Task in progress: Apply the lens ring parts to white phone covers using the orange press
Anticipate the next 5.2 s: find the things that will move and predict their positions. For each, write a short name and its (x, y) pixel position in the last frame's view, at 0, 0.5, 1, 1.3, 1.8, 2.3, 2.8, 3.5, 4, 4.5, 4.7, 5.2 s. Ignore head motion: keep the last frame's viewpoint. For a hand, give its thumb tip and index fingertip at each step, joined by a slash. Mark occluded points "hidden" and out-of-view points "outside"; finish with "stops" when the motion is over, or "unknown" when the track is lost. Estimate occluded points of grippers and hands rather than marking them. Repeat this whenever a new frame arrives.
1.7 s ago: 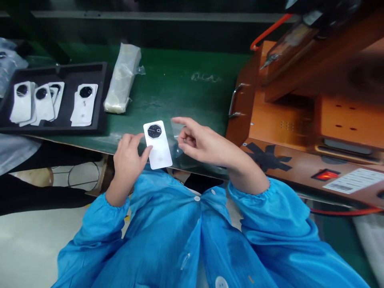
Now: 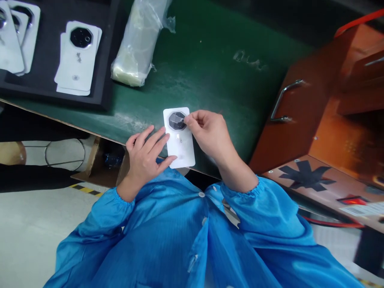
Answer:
white phone back cover: (179, 138) (179, 137) (179, 137) (179, 137) (172, 137) outside outside outside outside (358, 134) (359, 132) outside
white phone back cover: hidden hidden hidden hidden hidden hidden outside outside (203, 138) (195, 139) (199, 143) (275, 192)
left hand: (176, 156)/(171, 136) (177, 156)/(171, 135) (176, 154)/(170, 135) (175, 155)/(171, 134) (145, 136)/(151, 122) (377, 171)/(342, 160) outside outside (204, 135)/(191, 134) (197, 135)/(186, 131) (201, 137)/(191, 135) (267, 187)/(253, 189)
right hand: (182, 116)/(185, 127) (184, 117)/(186, 125) (184, 118)/(185, 125) (182, 116)/(189, 114) (175, 169)/(173, 156) outside outside outside outside outside outside (383, 222)/outside

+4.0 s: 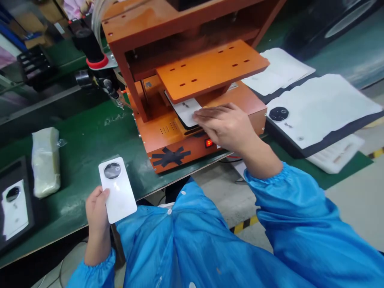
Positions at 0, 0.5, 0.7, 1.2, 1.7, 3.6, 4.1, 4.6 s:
white phone back cover: (117, 189) (118, 191) (120, 192) (181, 181) (183, 178) hidden hidden hidden
white phone back cover: (14, 208) (14, 208) (14, 208) (14, 208) (14, 208) (14, 208) (14, 208) outside
left hand: (111, 191)/(109, 193) (112, 192)/(111, 191) (113, 192)/(114, 191) (172, 184)/(170, 191) (171, 181)/(168, 189) (72, 198)/(74, 194) (28, 212)/(21, 215) outside
right hand: (202, 124)/(190, 121) (175, 100)/(173, 92) (172, 99)/(175, 94) (251, 140)/(250, 124) (249, 141)/(241, 125) unknown

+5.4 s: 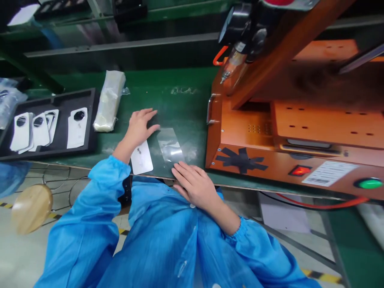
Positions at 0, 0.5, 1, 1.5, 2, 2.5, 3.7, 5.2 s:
clear plastic film sheet: (170, 146) (170, 146) (166, 151) (168, 152) (169, 154) (170, 154) (170, 144) (170, 144)
left hand: (155, 126)/(155, 115) (164, 142)/(166, 133) (164, 139)/(163, 140) (165, 141)/(164, 144) (164, 143)/(165, 145) (163, 141)/(165, 145) (160, 163)/(159, 164) (147, 168)/(140, 155)
right hand: (175, 183)/(172, 172) (172, 148)/(169, 136) (171, 138)/(168, 139) (170, 142)/(167, 142) (169, 144)/(168, 143) (170, 144)/(168, 146) (167, 157)/(162, 156) (141, 139)/(148, 144)

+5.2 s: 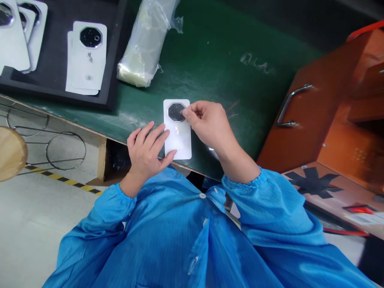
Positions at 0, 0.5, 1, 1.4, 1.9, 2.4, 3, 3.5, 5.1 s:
white phone back cover: (178, 130) (177, 129) (177, 129) (177, 129) (177, 129) (177, 129) (181, 139) outside hidden
left hand: (176, 151)/(171, 133) (175, 151)/(172, 132) (175, 151)/(171, 133) (175, 151)/(170, 133) (175, 151)/(171, 133) (174, 149)/(170, 132) (152, 115)/(152, 104) outside (295, 207)/(253, 195)
right hand: (181, 110)/(187, 120) (182, 109)/(189, 119) (182, 108)/(189, 117) (182, 110)/(188, 117) (179, 110)/(188, 116) (191, 106)/(194, 113) (186, 169)/(182, 161) outside unknown

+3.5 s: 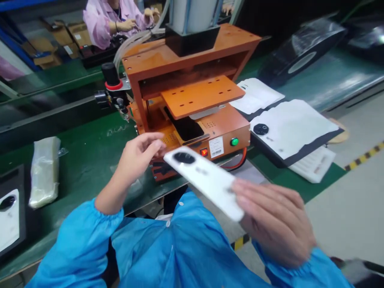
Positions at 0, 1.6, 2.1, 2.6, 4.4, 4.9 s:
white phone back cover: hidden (159, 208) (162, 213) (165, 214) (282, 68) (242, 104)
white phone back cover: (207, 181) hidden hidden (187, 125) hidden hidden
left hand: (164, 143)/(164, 138) (157, 202)/(162, 205) (161, 208)/(165, 209) (163, 210)/(166, 212) unknown

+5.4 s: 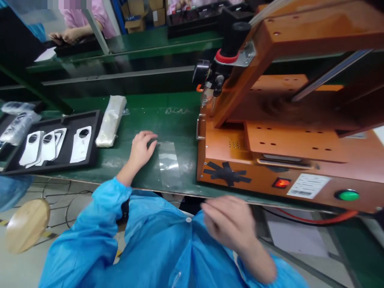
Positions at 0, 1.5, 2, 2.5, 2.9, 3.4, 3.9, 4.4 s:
clear plastic film sheet: (168, 160) (149, 178) (148, 191) (145, 195) (142, 193) (144, 191) (140, 181) (141, 181)
left hand: (155, 143)/(157, 137) (146, 175)/(148, 174) (143, 191)/(150, 187) (142, 197)/(149, 196) (140, 196)/(145, 193) (138, 192)/(143, 190) (133, 189)/(135, 191) (134, 188)/(137, 182)

